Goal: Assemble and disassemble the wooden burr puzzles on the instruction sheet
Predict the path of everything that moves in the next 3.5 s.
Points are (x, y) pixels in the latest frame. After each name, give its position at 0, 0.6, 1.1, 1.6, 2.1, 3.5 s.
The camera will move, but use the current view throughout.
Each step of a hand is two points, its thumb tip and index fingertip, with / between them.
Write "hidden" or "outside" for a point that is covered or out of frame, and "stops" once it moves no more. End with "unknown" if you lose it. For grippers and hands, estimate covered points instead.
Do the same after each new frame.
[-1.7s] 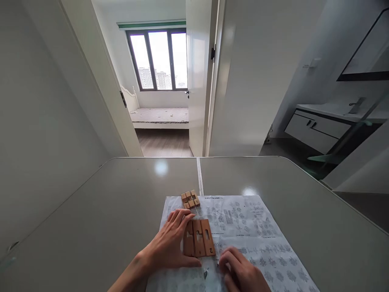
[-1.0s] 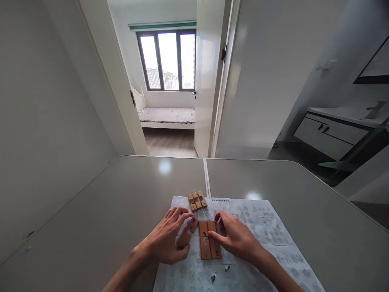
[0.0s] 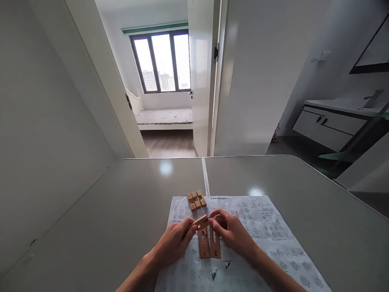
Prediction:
flat brown notched wooden slat: (198, 225) (206, 232) (207, 236) (206, 235) (202, 229) (202, 226)
flat brown slotted wooden slat marked 2: (215, 240) (217, 239) (219, 240) (218, 238) (214, 230) (210, 224)
left hand: (196, 227)/(194, 236) (203, 230)/(203, 237) (204, 232)/(204, 239) (204, 233)/(204, 238) (200, 224)/(201, 233) (196, 221)/(200, 229)
right hand: (209, 219)/(210, 223) (213, 217)/(211, 220) (213, 221)/(213, 221) (213, 225)/(211, 221) (211, 225)/(207, 214) (212, 237)/(204, 207)

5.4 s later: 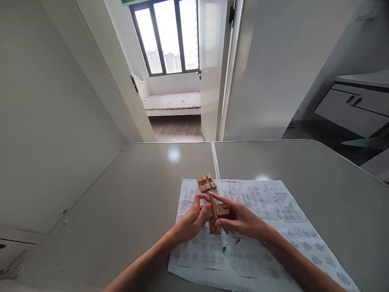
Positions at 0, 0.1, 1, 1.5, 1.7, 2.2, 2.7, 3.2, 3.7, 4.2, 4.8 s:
flat brown notched wooden slat: (218, 211) (219, 211) (219, 211) (220, 212) (220, 212) (220, 209) (220, 212) (220, 210) (205, 191) (205, 186) (206, 186)
flat brown wooden slat marked 1: (215, 225) (215, 225) (215, 225) (215, 225) (215, 225) (215, 225) (215, 225) (215, 225) (214, 219) (216, 213) (223, 197)
flat brown slotted wooden slat marked 2: (213, 208) (213, 208) (212, 211) (212, 212) (212, 212) (213, 210) (212, 211) (212, 210) (203, 193) (204, 190) (206, 192)
left hand: (209, 203)/(209, 205) (209, 203)/(209, 205) (209, 203)/(208, 206) (209, 203)/(209, 205) (209, 203)/(209, 206) (210, 201)/(207, 214) (209, 202)/(206, 216) (209, 200)/(206, 213) (199, 189)/(195, 203) (200, 191)/(204, 196) (206, 196)/(208, 198)
right hand: (215, 223)/(208, 193) (215, 223)/(208, 193) (215, 220)/(208, 193) (215, 220)/(208, 193) (215, 221)/(208, 192) (215, 218)/(209, 192) (214, 219)/(208, 194) (214, 219)/(210, 190) (214, 236)/(207, 196) (213, 228)/(210, 195) (232, 192)/(217, 187)

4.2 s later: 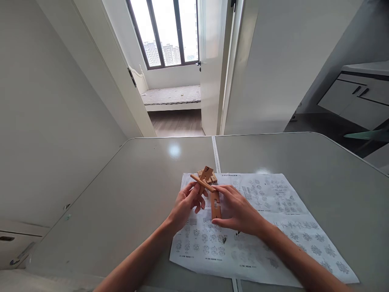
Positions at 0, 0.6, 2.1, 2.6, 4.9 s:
flat brown notched wooden slat: (205, 179) (206, 180) (217, 189) (218, 191) hidden
flat brown wooden slat marked 1: (216, 205) (223, 189) (219, 201) (219, 202) hidden
flat brown slotted wooden slat marked 2: (204, 183) (206, 185) (214, 196) (215, 197) hidden
left hand: (200, 184)/(204, 190) (206, 189)/(208, 191) (216, 202)/(218, 203) (213, 206)/(219, 205) (211, 204)/(215, 206)
right hand: (213, 220)/(210, 189) (232, 185)/(217, 180) (219, 208)/(215, 183) (218, 208)/(215, 184) unknown

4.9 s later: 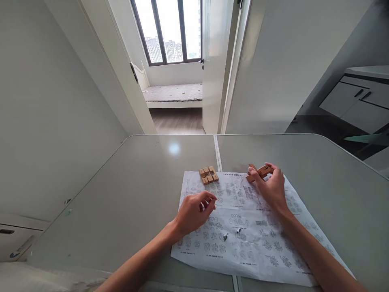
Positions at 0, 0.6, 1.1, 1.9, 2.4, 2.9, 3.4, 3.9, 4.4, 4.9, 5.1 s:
light notched wooden block: (214, 174) (214, 174) (214, 174) (217, 177) (219, 189) (223, 188) (226, 183) (218, 190) (216, 198) (212, 202) (214, 200)
light notched wooden block: (204, 176) (204, 176) (204, 176) (207, 178) (209, 197) (208, 197) (209, 195) (210, 197) (213, 200) stops
light notched wooden block: (208, 174) (208, 174) (208, 174) (211, 178) (214, 196) (213, 209) stops
left hand: (213, 202)/(216, 204) (211, 199)/(213, 184) (213, 200)/(215, 179) (213, 199)/(219, 187) (216, 206)/(216, 187) (218, 208)/(212, 188) (223, 209)/(213, 185) (225, 211)/(214, 187) (227, 217)/(217, 191) stops

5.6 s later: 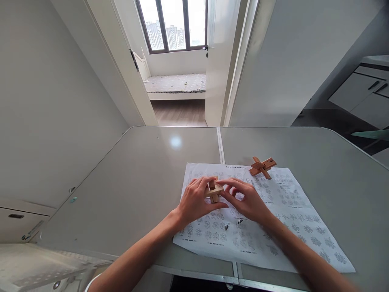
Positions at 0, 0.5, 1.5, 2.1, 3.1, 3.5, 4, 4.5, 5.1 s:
light notched wooden block: (214, 192) (214, 188) (215, 187) (218, 186) (218, 190) (218, 191) (217, 190) (220, 188) (204, 173)
light notched wooden block: (213, 191) (213, 189) (215, 183) (217, 190) (216, 185) (216, 184) (216, 185) (221, 194) (208, 179)
left hand: (229, 208)/(218, 182) (227, 204)/(219, 180) (221, 194)/(221, 178) (217, 190)/(221, 179) (218, 192)/(212, 199) (221, 194)/(215, 200) (220, 192)/(215, 200) (230, 213)/(222, 181) (217, 184)/(206, 170)
right hand: (222, 193)/(216, 187) (222, 190)/(219, 186) (225, 191)/(222, 187) (223, 190)/(222, 185) (224, 192)/(221, 193) (224, 193)/(221, 194) (223, 193)/(221, 196) (226, 185)/(222, 186) (218, 197)/(216, 189)

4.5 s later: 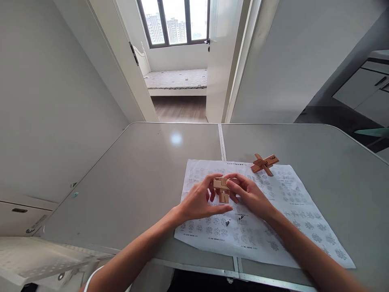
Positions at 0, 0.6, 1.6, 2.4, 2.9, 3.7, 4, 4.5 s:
light notched wooden block: (221, 184) (205, 169) (218, 179) (221, 183) (221, 188) (241, 165) (250, 165) (255, 162)
light notched wooden block: (222, 190) (209, 175) (219, 184) (220, 189) (223, 192) (242, 167) (251, 166) (255, 164)
light notched wooden block: (224, 199) (217, 187) (226, 185) (221, 184) (222, 189) (242, 166) (251, 166) (256, 163)
left hand: (231, 209)/(223, 178) (218, 180)/(207, 166) (226, 197)/(220, 175) (230, 205)/(224, 178) (231, 209)/(225, 178) (217, 180)/(213, 170) (217, 181)/(214, 174) (216, 183)/(214, 177)
right hand: (227, 181)/(223, 183) (218, 194)/(216, 185) (228, 184)/(226, 176) (225, 188)/(226, 191) (228, 187)/(235, 205) (241, 167)/(241, 179) (249, 165)/(249, 174) (249, 168)/(253, 175)

